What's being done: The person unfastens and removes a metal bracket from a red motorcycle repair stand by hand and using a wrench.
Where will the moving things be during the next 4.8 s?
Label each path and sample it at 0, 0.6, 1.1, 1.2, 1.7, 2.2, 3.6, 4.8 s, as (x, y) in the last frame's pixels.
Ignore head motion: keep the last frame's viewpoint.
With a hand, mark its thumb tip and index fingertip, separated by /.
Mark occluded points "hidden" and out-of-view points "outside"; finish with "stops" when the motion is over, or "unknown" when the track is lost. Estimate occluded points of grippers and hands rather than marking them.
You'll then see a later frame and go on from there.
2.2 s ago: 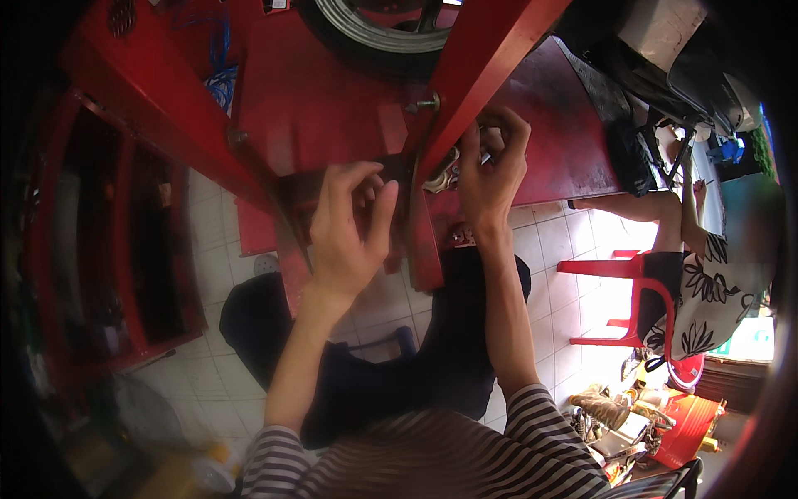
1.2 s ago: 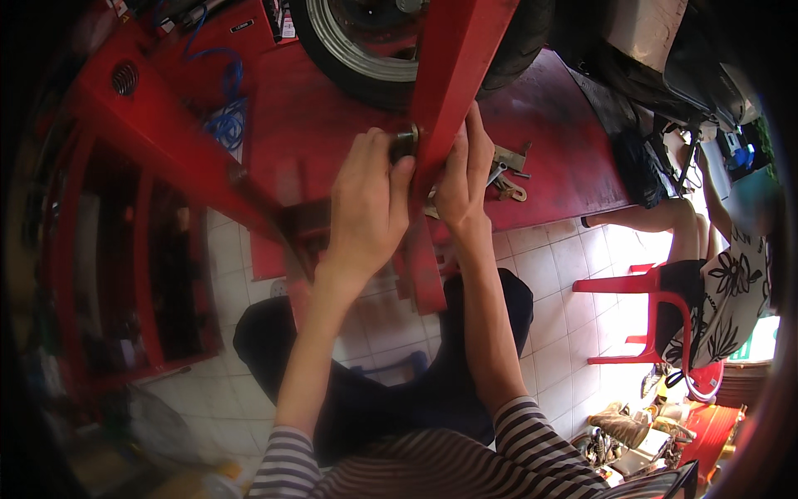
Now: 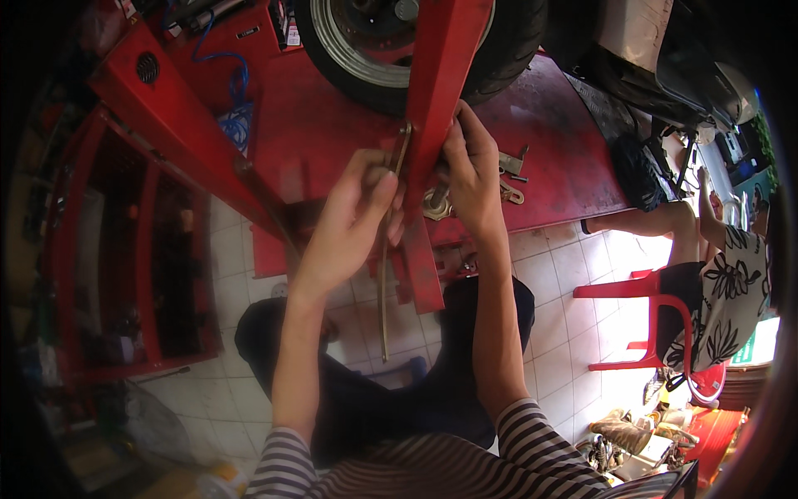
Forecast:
curved brass-colored metal bracket: (384, 240) (383, 228) (389, 225) (384, 221) (331, 224) (311, 218) (367, 155) (455, 345)
short silver bolt: hidden hidden hidden hidden (477, 142) (463, 172) (472, 145) (593, 347)
left hand: (395, 170)/(407, 171) (391, 170)/(391, 166) (382, 171)/(387, 166) (376, 168)/(381, 164) (272, 203)/(274, 195) (205, 235)/(201, 217) (208, 182)/(213, 157) (253, 407)/(246, 351)
right hand: (442, 118)/(431, 129) (444, 117)/(432, 132) (450, 123)/(443, 119) (453, 123)/(446, 120) (500, 123)/(477, 133) (478, 146)/(473, 152) (500, 123)/(483, 104) (622, 310)/(598, 295)

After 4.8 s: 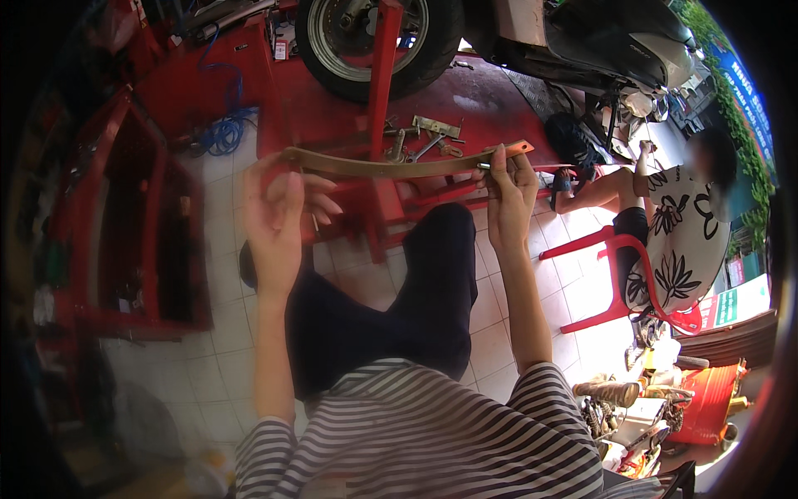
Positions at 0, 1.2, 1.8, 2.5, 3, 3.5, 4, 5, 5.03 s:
curved brass-colored metal bracket: (401, 170) (444, 151) (420, 150) (414, 152) (409, 159) stops
short silver bolt: (485, 166) (512, 180) hidden hidden hidden hidden hidden hidden hidden
silver combination wrench: (428, 147) (428, 147) (428, 147) hidden hidden hidden hidden (443, 148) (447, 146)
left hand: (292, 177)/(293, 156) (290, 244)/(291, 249) (278, 250)/(283, 256) (276, 251)/(281, 257) (272, 254)/(277, 259) (267, 253)/(273, 260) (257, 237)/(263, 245) (270, 238)/(273, 247) (272, 236)/(274, 245)
right hand: (501, 149)/(488, 151) (509, 170)/(498, 173) (446, 151)/(447, 152) (453, 160)/(466, 158) (419, 168)/(423, 156) (436, 156)/(430, 146) (438, 157)/(431, 153) (453, 144)/(455, 138) (455, 142)/(458, 137)

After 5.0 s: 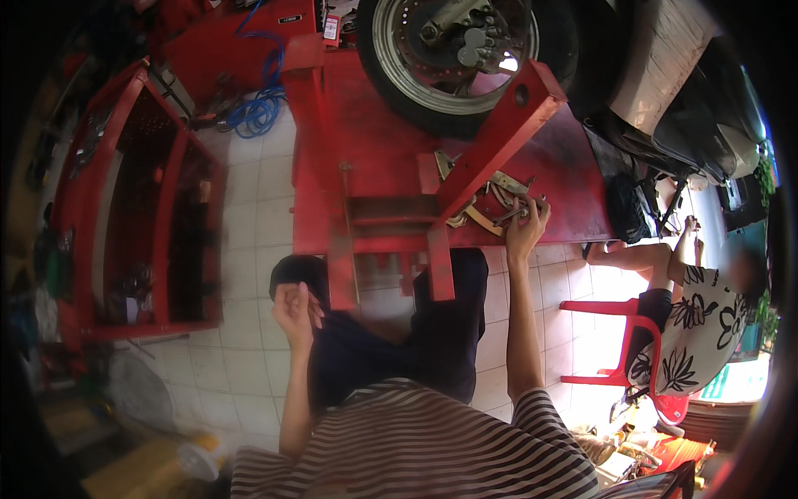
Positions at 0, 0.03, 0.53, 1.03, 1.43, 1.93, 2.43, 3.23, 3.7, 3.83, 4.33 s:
silver combination wrench: (511, 213) (516, 212) (503, 228) (428, 251) (381, 210) (352, 206) (351, 207) (357, 221) (360, 218) (363, 218) (365, 224)
left hand: (302, 284)/(303, 292) (304, 283)/(305, 291) (355, 278)/(349, 295) (427, 290)/(419, 291) (374, 251)/(366, 245) (322, 169)/(327, 148) (325, 171)/(332, 154) stops
right hand: (518, 200)/(522, 194) (521, 199)/(525, 193) (498, 209)/(507, 200) (420, 254)/(422, 240) (375, 222)/(374, 208) (359, 190)/(351, 216) (355, 185)/(349, 203) (347, 200)/(359, 201) (348, 202)/(359, 203) (349, 199)/(361, 202) (355, 180)/(351, 212)

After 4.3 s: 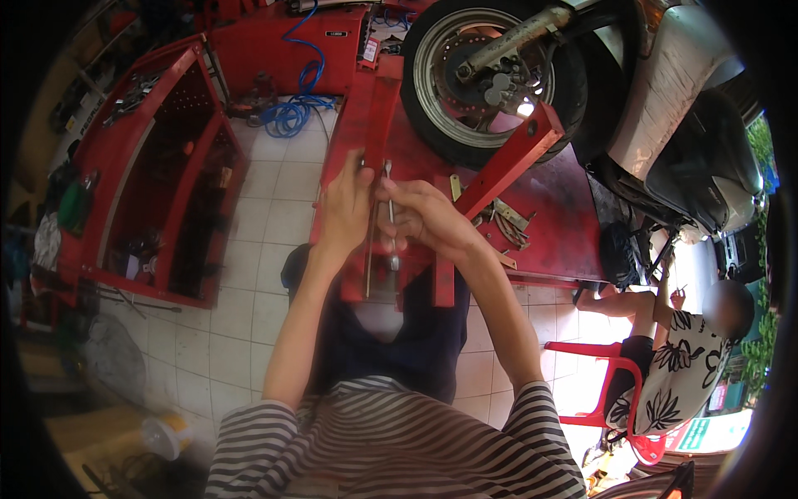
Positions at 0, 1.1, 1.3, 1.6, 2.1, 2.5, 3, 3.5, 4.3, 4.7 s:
silver combination wrench: (390, 213) (417, 220) (410, 220) (407, 211) (399, 196) (386, 201) (389, 215) (382, 216) (397, 209) (385, 212)
right hand: (389, 176)/(378, 204) (412, 210)/(400, 212) (409, 215)/(400, 208) (408, 213)/(403, 196) (408, 216)/(402, 179) (390, 235)/(382, 208) (387, 247)/(379, 211) (366, 243)/(368, 223) (386, 247)/(387, 235) (383, 247)/(386, 237)

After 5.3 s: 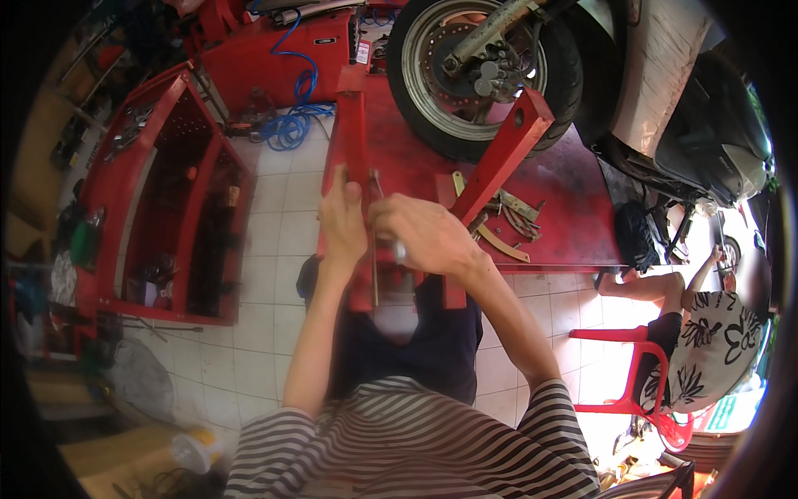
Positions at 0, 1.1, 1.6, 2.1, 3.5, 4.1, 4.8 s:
silver combination wrench: (388, 217) (380, 134) (378, 132) (380, 148) (380, 150) (383, 150) (386, 216)
right hand: (391, 232)/(384, 223) (379, 101)/(401, 70) (376, 106)/(385, 88) (378, 126)/(385, 120) (372, 129)/(375, 122) (386, 139)/(401, 108) (387, 246)/(378, 233)

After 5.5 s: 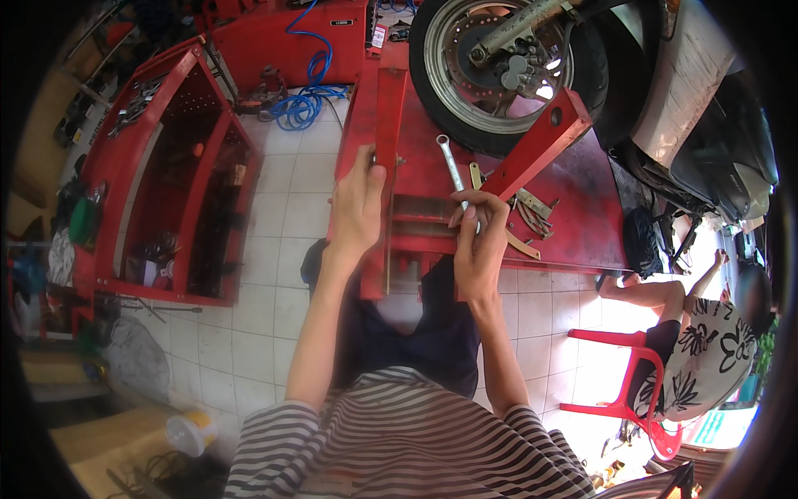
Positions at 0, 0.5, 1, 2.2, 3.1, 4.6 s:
silver combination wrench: (458, 182) (466, 171) (436, 136) (414, 113) (414, 204) (520, 222)
left hand: (379, 161)/(383, 148) (378, 161)/(385, 149) (378, 162)/(383, 147) (380, 161)/(378, 144) (395, 155)/(398, 150) (370, 172)/(385, 164)
right hand: (471, 208)/(470, 196) (495, 174)/(482, 169) (478, 94)/(452, 108) (420, 42)/(407, 72) (402, 255)/(399, 241) (530, 223)/(523, 215)

